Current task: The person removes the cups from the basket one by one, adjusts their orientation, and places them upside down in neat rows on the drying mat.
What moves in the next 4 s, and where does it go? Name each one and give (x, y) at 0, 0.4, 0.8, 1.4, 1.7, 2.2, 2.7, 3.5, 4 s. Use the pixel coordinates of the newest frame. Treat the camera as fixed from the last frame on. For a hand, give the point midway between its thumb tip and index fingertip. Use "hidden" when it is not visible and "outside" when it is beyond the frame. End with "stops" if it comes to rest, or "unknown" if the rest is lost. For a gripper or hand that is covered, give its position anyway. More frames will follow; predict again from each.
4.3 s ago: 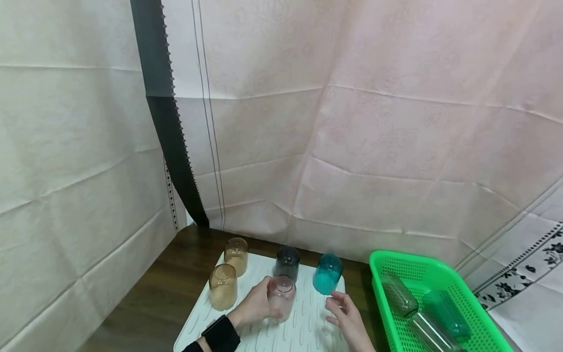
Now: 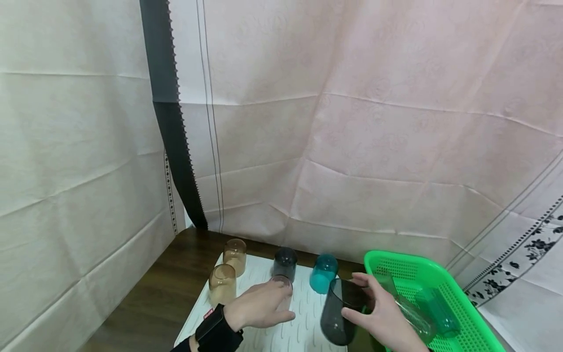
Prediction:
dark gray translucent cup: (342, 311) (327, 296) (321, 288) (315, 286) (314, 286) (313, 285) (316, 285) (322, 303) (322, 303)
left hand: (294, 307) (305, 296) (311, 287) (305, 284) (303, 285) (308, 283) (296, 280) (270, 291) (270, 290)
right hand: (344, 289) (340, 279) (342, 279) (338, 278) (331, 283) (314, 289) (315, 290) (319, 305) (321, 305)

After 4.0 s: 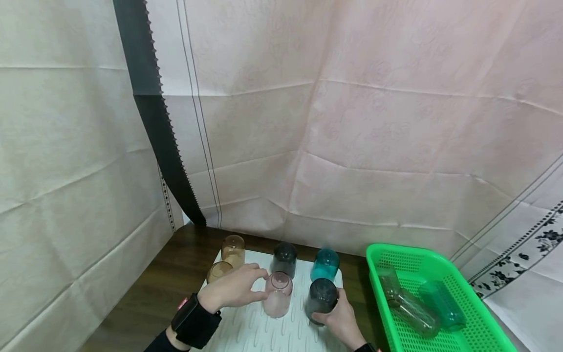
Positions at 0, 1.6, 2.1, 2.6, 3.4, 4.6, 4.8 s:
pink translucent cup: (417, 314) (416, 320) (416, 319) (418, 323) hidden (358, 288) (338, 293)
left hand: (267, 290) (268, 290) (269, 292) (268, 293) (270, 293) (292, 291) (301, 286)
right hand: (321, 302) (389, 292) (391, 291) (397, 304) unknown

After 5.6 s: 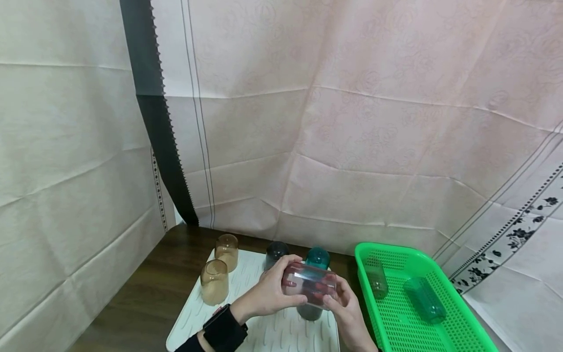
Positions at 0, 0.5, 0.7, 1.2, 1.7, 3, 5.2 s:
pink translucent cup: (310, 284) (308, 289) (306, 291) (306, 292) (302, 287) (223, 315) (207, 310)
left hand: (302, 277) (302, 283) (303, 287) (305, 287) (305, 278) (229, 310) (242, 277)
right hand: (322, 281) (318, 286) (314, 291) (303, 296) (302, 291) (358, 274) (386, 270)

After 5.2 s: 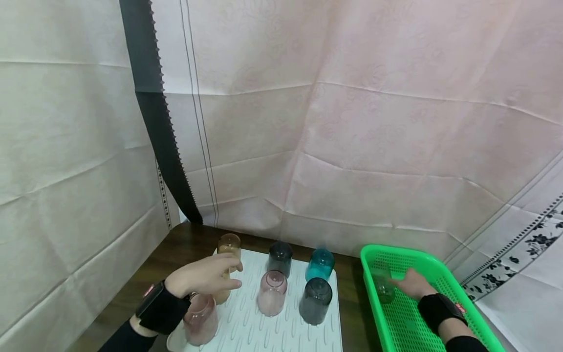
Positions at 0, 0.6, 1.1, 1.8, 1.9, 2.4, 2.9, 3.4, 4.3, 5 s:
pink translucent cup: (383, 283) (382, 281) (389, 282) (404, 280) (400, 281) (357, 304) (318, 318) (313, 330) (273, 326) (267, 329)
left hand: (241, 279) (254, 283) (257, 290) (269, 295) (271, 296) (290, 302) (311, 320) (307, 333) (273, 326) (268, 332)
right hand: (393, 275) (381, 287) (393, 284) (410, 281) (405, 283) (363, 302) (324, 313) (316, 320) (340, 314) (347, 317)

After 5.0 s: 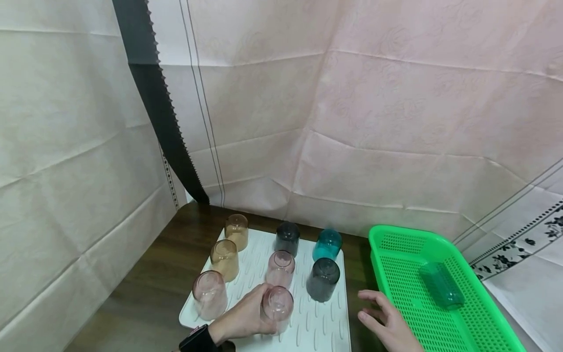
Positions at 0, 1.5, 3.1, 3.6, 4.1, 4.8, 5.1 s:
teal translucent cup: (442, 286) (442, 286) hidden (437, 285) (403, 277) (315, 308) (309, 313)
left hand: (276, 312) (269, 304) (253, 285) (256, 287) (265, 294) (301, 302) (301, 307)
right hand: (355, 299) (378, 331) unknown

